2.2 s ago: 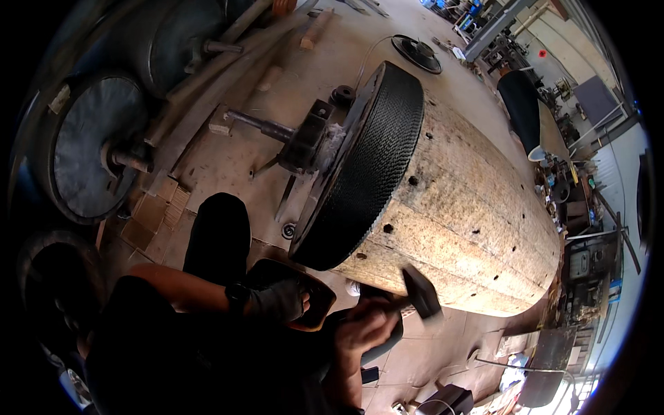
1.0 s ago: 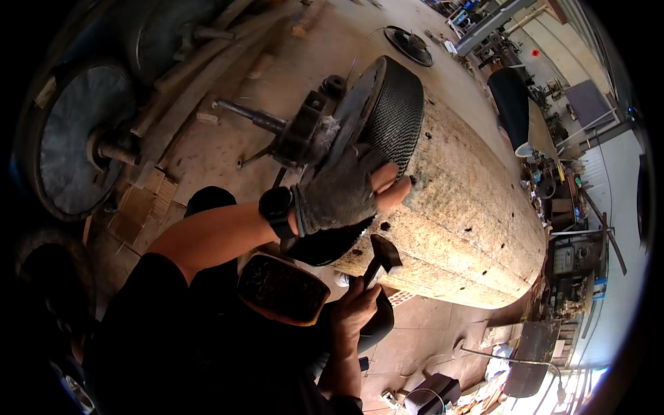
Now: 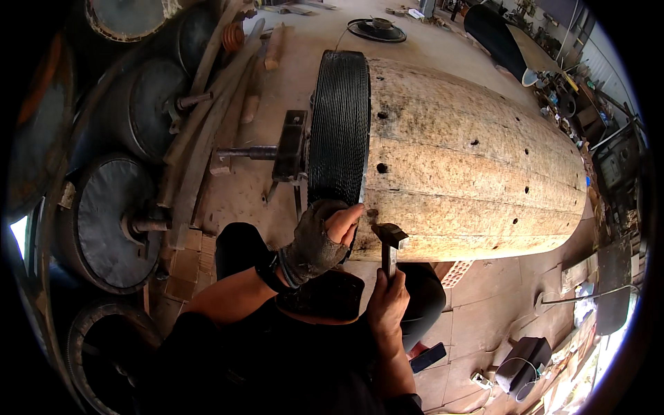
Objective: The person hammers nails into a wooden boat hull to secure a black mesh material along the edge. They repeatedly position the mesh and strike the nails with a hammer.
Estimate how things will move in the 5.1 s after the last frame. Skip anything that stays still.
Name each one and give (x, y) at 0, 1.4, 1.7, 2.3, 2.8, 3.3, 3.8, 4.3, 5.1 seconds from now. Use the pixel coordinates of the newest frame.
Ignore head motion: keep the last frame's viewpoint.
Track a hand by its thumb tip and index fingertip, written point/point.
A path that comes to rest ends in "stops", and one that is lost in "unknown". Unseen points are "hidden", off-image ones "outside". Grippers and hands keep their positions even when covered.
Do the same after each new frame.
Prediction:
steel-headed hammer: (390, 243) (408, 273) (413, 278) (431, 300) (399, 239) (432, 284) (399, 256) (385, 259) (389, 256)
large wooden drum with black band: (446, 162) (446, 162) (446, 162) (446, 162) (441, 158) (442, 155) (446, 175) (438, 176) (438, 176)
left hand: (351, 227)/(362, 204) (344, 268)/(355, 243) (334, 307)/(332, 300) (339, 312)/(342, 301) (357, 180)/(357, 170) (358, 164)/(361, 150) (352, 193)/(363, 176) (353, 247)/(368, 218) (342, 301)/(348, 289)
right hand: (381, 272)/(389, 272) (388, 276)/(394, 270) (389, 275)/(397, 267) (392, 279)/(398, 277) (388, 271)/(392, 276) (385, 276)/(390, 278) (381, 278)/(391, 274) (375, 285)/(383, 284) (380, 282)/(386, 282)

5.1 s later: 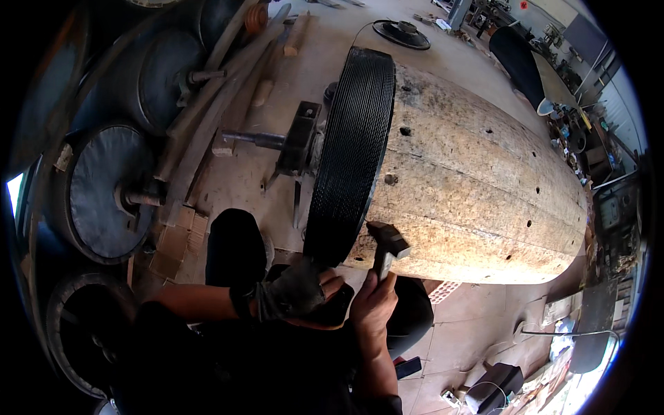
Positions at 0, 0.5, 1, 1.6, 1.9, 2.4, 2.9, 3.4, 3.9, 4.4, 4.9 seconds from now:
steel-headed hammer: (388, 246) (444, 320) (392, 247) (396, 251) (403, 265) (408, 274) (382, 269) (374, 265) (383, 262) (385, 263) (401, 276)
large wooden drum with black band: (448, 176) (448, 176) (448, 176) (448, 176) (446, 169) (445, 176) (440, 190) stops
left hand: (329, 292)/(338, 278) (322, 314)/(318, 308) (326, 315)/(325, 310) (344, 257)/(351, 245) (367, 173)/(375, 155) (365, 151)/(378, 139) (346, 253)/(362, 239) (352, 253)/(372, 225) (358, 249)/(374, 219) (316, 323)/(315, 314) (317, 327)/(314, 321)
right hand: (375, 275)/(380, 276) (390, 297)/(385, 298) (378, 283)/(376, 287) (378, 282)/(382, 283) (378, 282)/(379, 286) (381, 284)/(385, 283) (367, 294)/(376, 290) (363, 296)/(372, 291) (370, 298)/(379, 292) (371, 295)/(377, 297) (378, 305)/(380, 306)

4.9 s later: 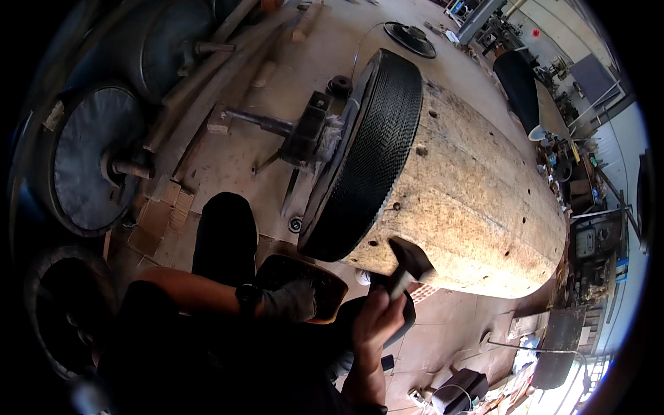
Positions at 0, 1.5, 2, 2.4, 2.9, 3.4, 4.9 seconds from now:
steel-headed hammer: (409, 264) (390, 249) (389, 266) (372, 267) (381, 263) (374, 256) (380, 263)
large wooden drum with black band: (444, 184) (448, 184) (451, 204) (442, 218) (442, 218) (442, 218) (436, 206)
left hand: (305, 311)/(302, 306) (384, 173)/(401, 163) (361, 217)/(388, 203) (352, 251)/(379, 232) (364, 246)/(388, 220) (318, 304)/(327, 290) (382, 205)/(393, 194)
right hand: (384, 291)/(383, 292) (373, 276)/(377, 276) (369, 287)/(374, 290) (357, 291)/(363, 293) (362, 292)/(373, 288) (363, 290)/(368, 287) (366, 291)/(370, 293)

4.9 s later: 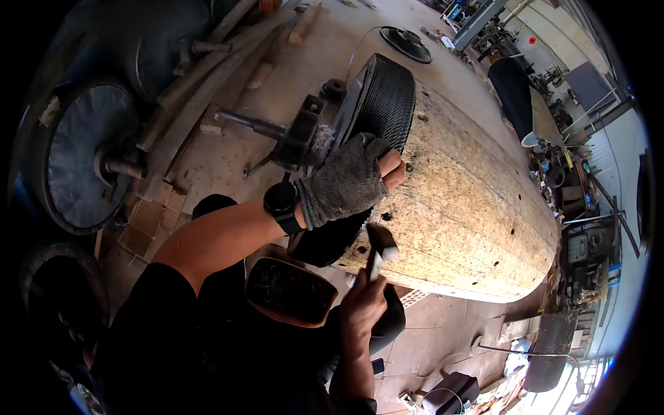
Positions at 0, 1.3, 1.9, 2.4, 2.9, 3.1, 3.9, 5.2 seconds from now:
steel-headed hammer: (380, 248) (364, 265) (381, 290) (380, 282) (386, 277) (370, 261) (384, 285) (371, 264)
large wooden drum with black band: (438, 190) (427, 202) (427, 202) (427, 202) (427, 202) (427, 202) (427, 202) (437, 213)
left hand: (384, 178)/(397, 164) (349, 250)/(374, 223) (343, 272)/(362, 251) (300, 312)/(296, 306) (298, 312)/(293, 307) (299, 312)/(294, 309) (302, 315)/(298, 310) (353, 211)/(373, 204)
right hand: (366, 279)/(370, 282) (349, 293)/(358, 290) (357, 299)/(365, 293) (354, 291)/(356, 291) (362, 299)/(356, 300) (355, 292)/(354, 296) (357, 300)/(356, 303) (352, 290)/(355, 289)

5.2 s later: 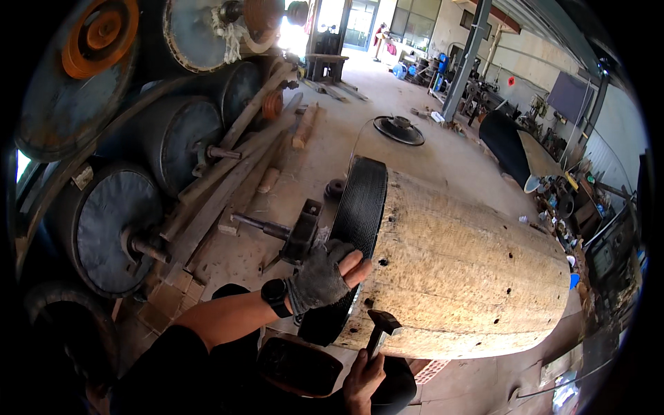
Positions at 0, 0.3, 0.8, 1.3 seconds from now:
steel-headed hammer: (382, 327) (383, 332) (373, 339) (370, 338)
large wooden drum with black band: (438, 268) (432, 272) (430, 294) (430, 294)
left hand: (355, 272)/(370, 261) (360, 284)/(374, 275) (334, 352)/(340, 346) (335, 324)/(342, 320)
right hand: (364, 352)/(368, 353) (363, 356)/(364, 360) (357, 363)/(357, 369) (352, 363)/(354, 367)

